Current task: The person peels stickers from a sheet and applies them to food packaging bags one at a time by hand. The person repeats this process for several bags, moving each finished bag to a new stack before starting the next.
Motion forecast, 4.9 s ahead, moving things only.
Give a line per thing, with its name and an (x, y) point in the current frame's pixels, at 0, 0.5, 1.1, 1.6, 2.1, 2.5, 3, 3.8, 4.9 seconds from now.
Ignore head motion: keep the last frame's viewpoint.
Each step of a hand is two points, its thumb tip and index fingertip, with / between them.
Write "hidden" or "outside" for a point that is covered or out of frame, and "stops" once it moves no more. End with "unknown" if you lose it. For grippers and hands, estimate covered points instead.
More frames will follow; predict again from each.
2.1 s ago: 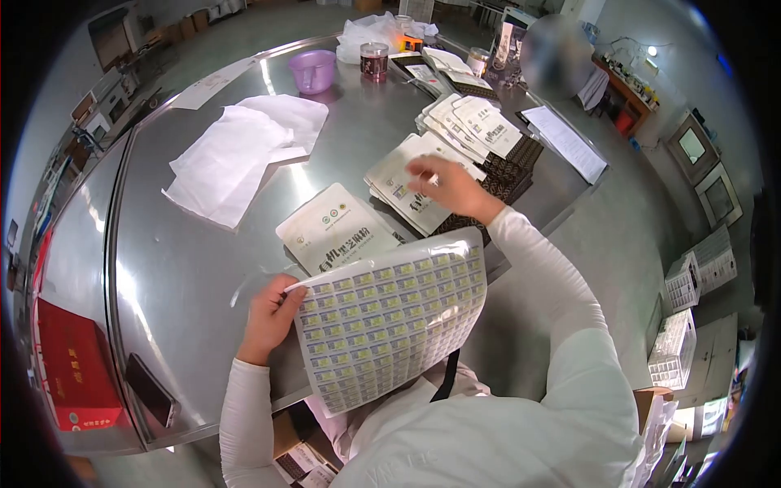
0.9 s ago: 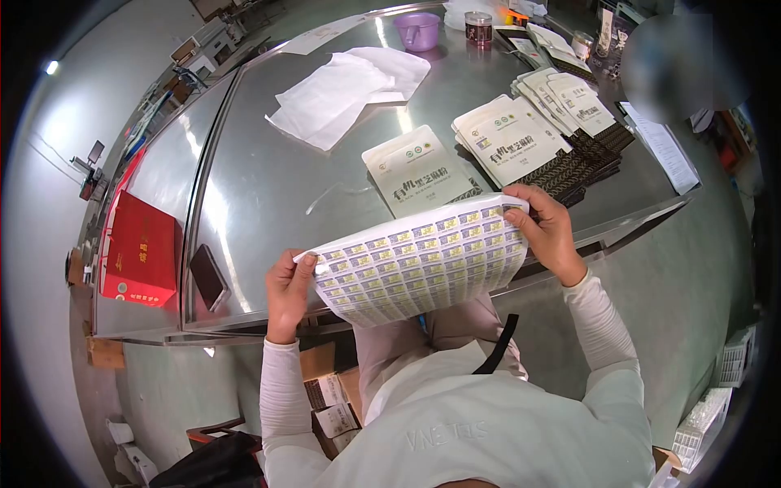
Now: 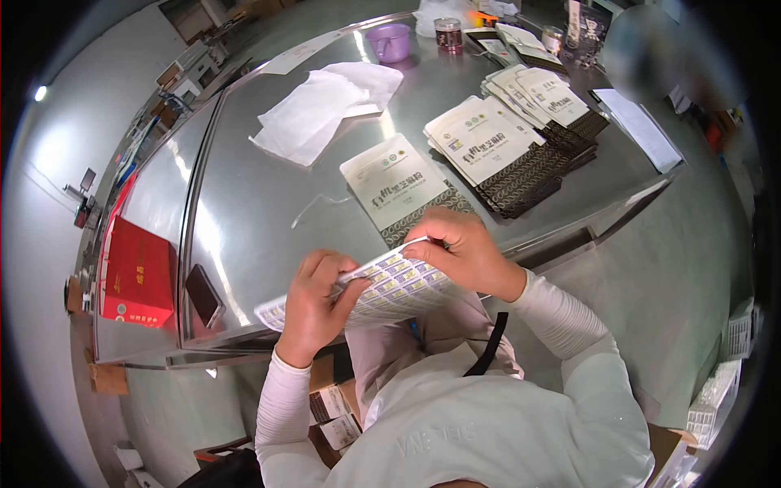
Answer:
sheet of stickers: (381, 287) (373, 298) (363, 294) (359, 287) (354, 272) stops
white and black packaging bag: (403, 192) (403, 192) (403, 192) (403, 192) (403, 192) (403, 192) (401, 194) (475, 143) (477, 143)
small sticker: hidden hidden (403, 236) (378, 185) (375, 192) (376, 195) (377, 189) (450, 137) (450, 136)
left hand: (360, 280)/(349, 265) (356, 276)/(347, 272) (352, 260)/(346, 256) (365, 232)/(361, 230) stops
right hand: (407, 254)/(411, 244) (406, 253)/(408, 240) (402, 234)/(407, 225) (375, 179)/(382, 178) (368, 185)/(374, 183) (365, 188)/(373, 183) (391, 173)/(409, 139) (461, 100)/(465, 83) (369, 184)/(375, 184)

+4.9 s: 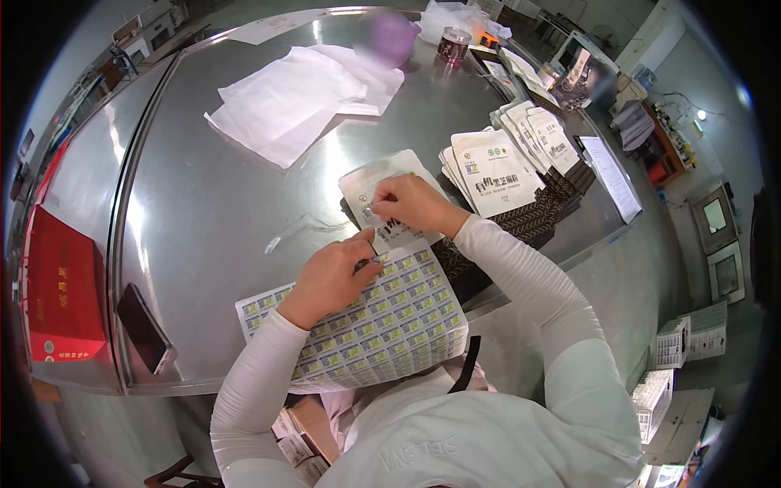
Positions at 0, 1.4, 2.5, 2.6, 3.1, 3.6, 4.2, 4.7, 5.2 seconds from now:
sheet of stickers: (364, 321) (374, 328) (377, 332) (383, 326) (387, 325) (387, 320) (388, 323) (391, 319) (388, 306)
white and black packaging bag: (402, 224) (400, 222) (511, 180) (511, 180) (511, 180) (511, 180) (511, 180) (511, 180) hidden
white and black packaging bag: hidden hidden (402, 219) (402, 219) (402, 219) (402, 219) (402, 219) (401, 219) (490, 173)
small sticker: (369, 211) (367, 212) (483, 163) (483, 163) (483, 163) (483, 163) (483, 163) (483, 163) hidden
small sticker: hidden hidden hidden hidden (394, 243) (366, 209) (367, 213) (369, 211) (459, 160)
right hand: (377, 209)/(382, 209) (404, 194)/(427, 161) (404, 263)/(400, 240) (403, 263)/(406, 247) (407, 246)/(412, 236) (375, 210)/(381, 209) (371, 212)/(382, 196) (413, 196)/(430, 170) (499, 139)/(505, 129)

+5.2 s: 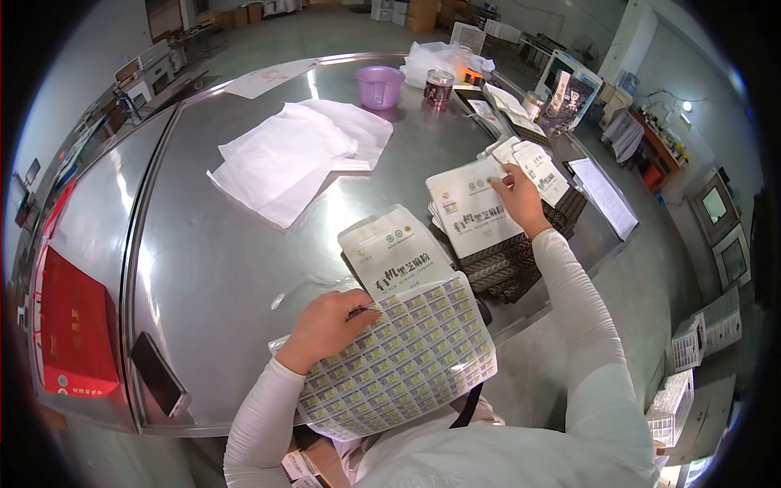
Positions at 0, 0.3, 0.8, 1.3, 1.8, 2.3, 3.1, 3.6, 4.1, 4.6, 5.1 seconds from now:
sheet of stickers: (388, 355) (393, 365) (397, 362) (400, 361) (399, 358) (401, 360) (404, 361) (410, 365) (404, 369) (393, 367) (393, 369)
white and black packaging bag: (404, 268) (404, 268) (404, 268) (404, 268) (404, 268) (404, 268) (401, 273) (405, 272) (408, 260) (403, 247) (410, 244)
small sticker: hidden hidden (397, 290) (388, 261) (368, 269) (367, 267) (372, 265) (368, 270) hidden hidden hidden
right hand: (485, 183)/(491, 172) (402, 310)/(395, 286) (405, 298)/(404, 286) (395, 265)/(400, 262) (375, 265)/(380, 265) (372, 266)/(380, 264) (408, 246)/(425, 222) (413, 252)/(423, 225) (432, 227)/(428, 213) (429, 213)/(422, 190) (438, 207)/(436, 196)

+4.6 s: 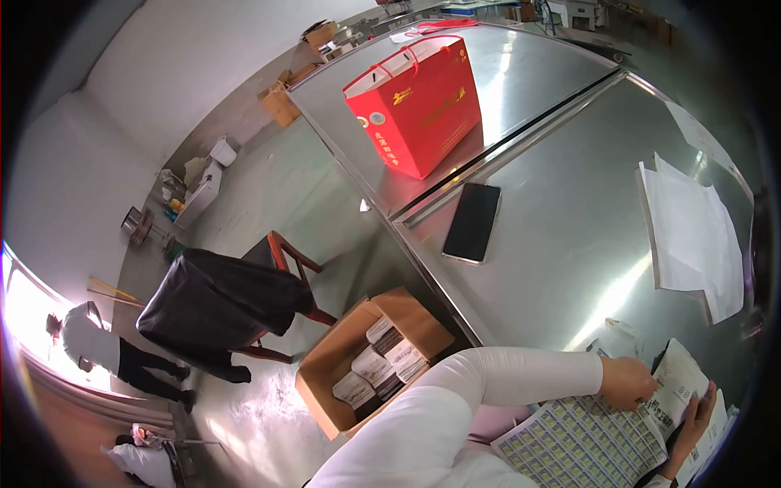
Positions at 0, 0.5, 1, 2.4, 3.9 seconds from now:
sheet of stickers: (583, 445) (580, 445) (580, 446) (581, 450) (600, 459)
white and black packaging bag: (671, 396) (670, 398) (670, 396) (671, 399) (673, 417)
right hand: (696, 400)/(711, 381) (699, 403)/(706, 394) (695, 405)/(698, 395) (694, 408)/(694, 402) (691, 411)/(690, 418)

